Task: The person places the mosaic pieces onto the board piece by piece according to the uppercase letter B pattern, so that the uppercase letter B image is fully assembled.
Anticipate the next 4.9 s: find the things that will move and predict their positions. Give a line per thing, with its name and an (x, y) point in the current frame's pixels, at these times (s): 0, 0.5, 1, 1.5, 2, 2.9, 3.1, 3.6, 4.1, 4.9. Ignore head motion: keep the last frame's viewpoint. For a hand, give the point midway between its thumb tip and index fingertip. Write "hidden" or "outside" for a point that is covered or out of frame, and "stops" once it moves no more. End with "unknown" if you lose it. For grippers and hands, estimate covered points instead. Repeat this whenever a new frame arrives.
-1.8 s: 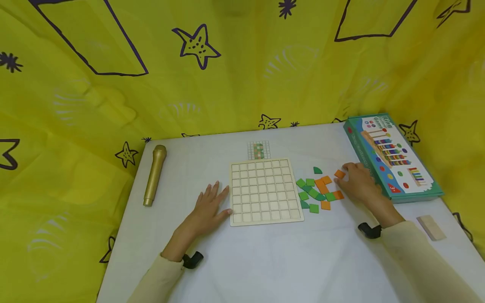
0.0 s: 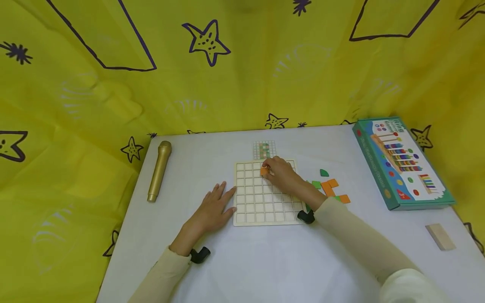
light green square tile: (316, 184) (316, 184) (316, 184) (316, 184) (314, 180) (311, 175) (307, 172) (279, 170) (265, 174) (266, 173)
right hand: (267, 172) (260, 175) (268, 175) (313, 176) (318, 181) (314, 175) (310, 171) (282, 170) (269, 175) (300, 165)

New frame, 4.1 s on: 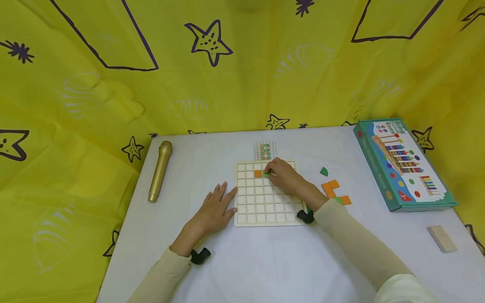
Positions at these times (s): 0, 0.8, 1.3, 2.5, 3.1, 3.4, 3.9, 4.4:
dark green quarter-circle tile: (324, 172) (325, 170) (325, 169) (313, 165) (279, 172) (275, 173) stops
right hand: (270, 175) (301, 166) (328, 171) (315, 165) (281, 172) (276, 175) (287, 172) (317, 174)

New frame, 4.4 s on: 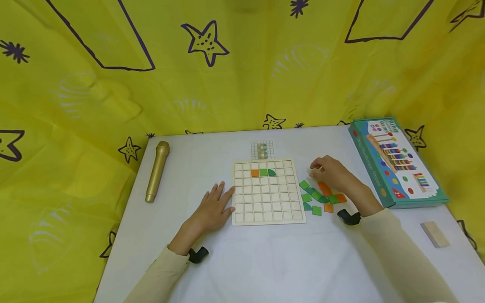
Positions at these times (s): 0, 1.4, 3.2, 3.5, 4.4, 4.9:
light green square tile: (304, 185) (302, 172) (255, 182) stops
right hand: (313, 173) (304, 172) (259, 184) (259, 184) (319, 175) (338, 180)

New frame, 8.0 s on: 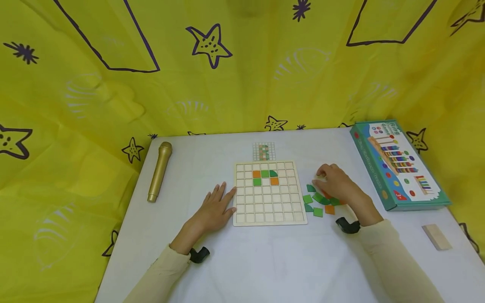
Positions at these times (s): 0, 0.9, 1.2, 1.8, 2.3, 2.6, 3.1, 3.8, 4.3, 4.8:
orange square tile: hidden (320, 182) (317, 180) (289, 180) (262, 189) (257, 190) stops
light green square tile: (308, 199) (308, 199) (308, 199) (308, 199) (308, 199) (308, 199) (308, 199) (307, 198) (308, 190) (304, 185)
right hand: (318, 180) (324, 183) (322, 180) (293, 181) (264, 191) (262, 193) (267, 194) (310, 196) (312, 191) (308, 186)

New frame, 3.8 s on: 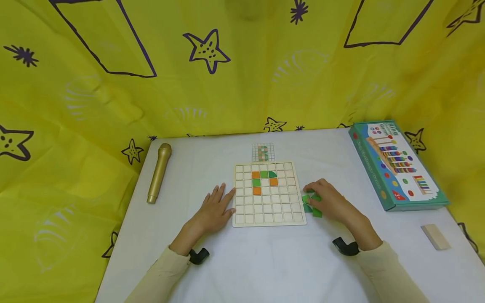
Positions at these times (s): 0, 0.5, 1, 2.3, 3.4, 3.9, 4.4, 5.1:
light green square tile: (306, 199) (307, 190) (303, 186) (267, 190) stops
right hand: (309, 197) (311, 192) (307, 187) (270, 193) (301, 176) (311, 179) (311, 180) (309, 185)

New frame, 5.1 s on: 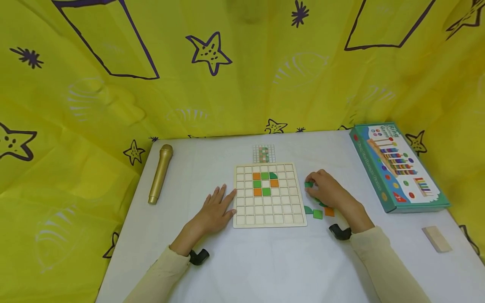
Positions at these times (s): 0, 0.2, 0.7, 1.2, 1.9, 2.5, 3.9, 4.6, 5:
dark green quarter-circle tile: (308, 184) (302, 185) (278, 191) (274, 191) (275, 191) (275, 191) (275, 191) hidden hidden
light green square tile: (318, 196) (318, 196) (318, 196) (318, 196) (318, 196) (318, 196) (308, 184) (269, 197) (260, 201)
right hand: (310, 187) (303, 189) (280, 195) (278, 194) (292, 189) (324, 195) (310, 185) (272, 199) (263, 204)

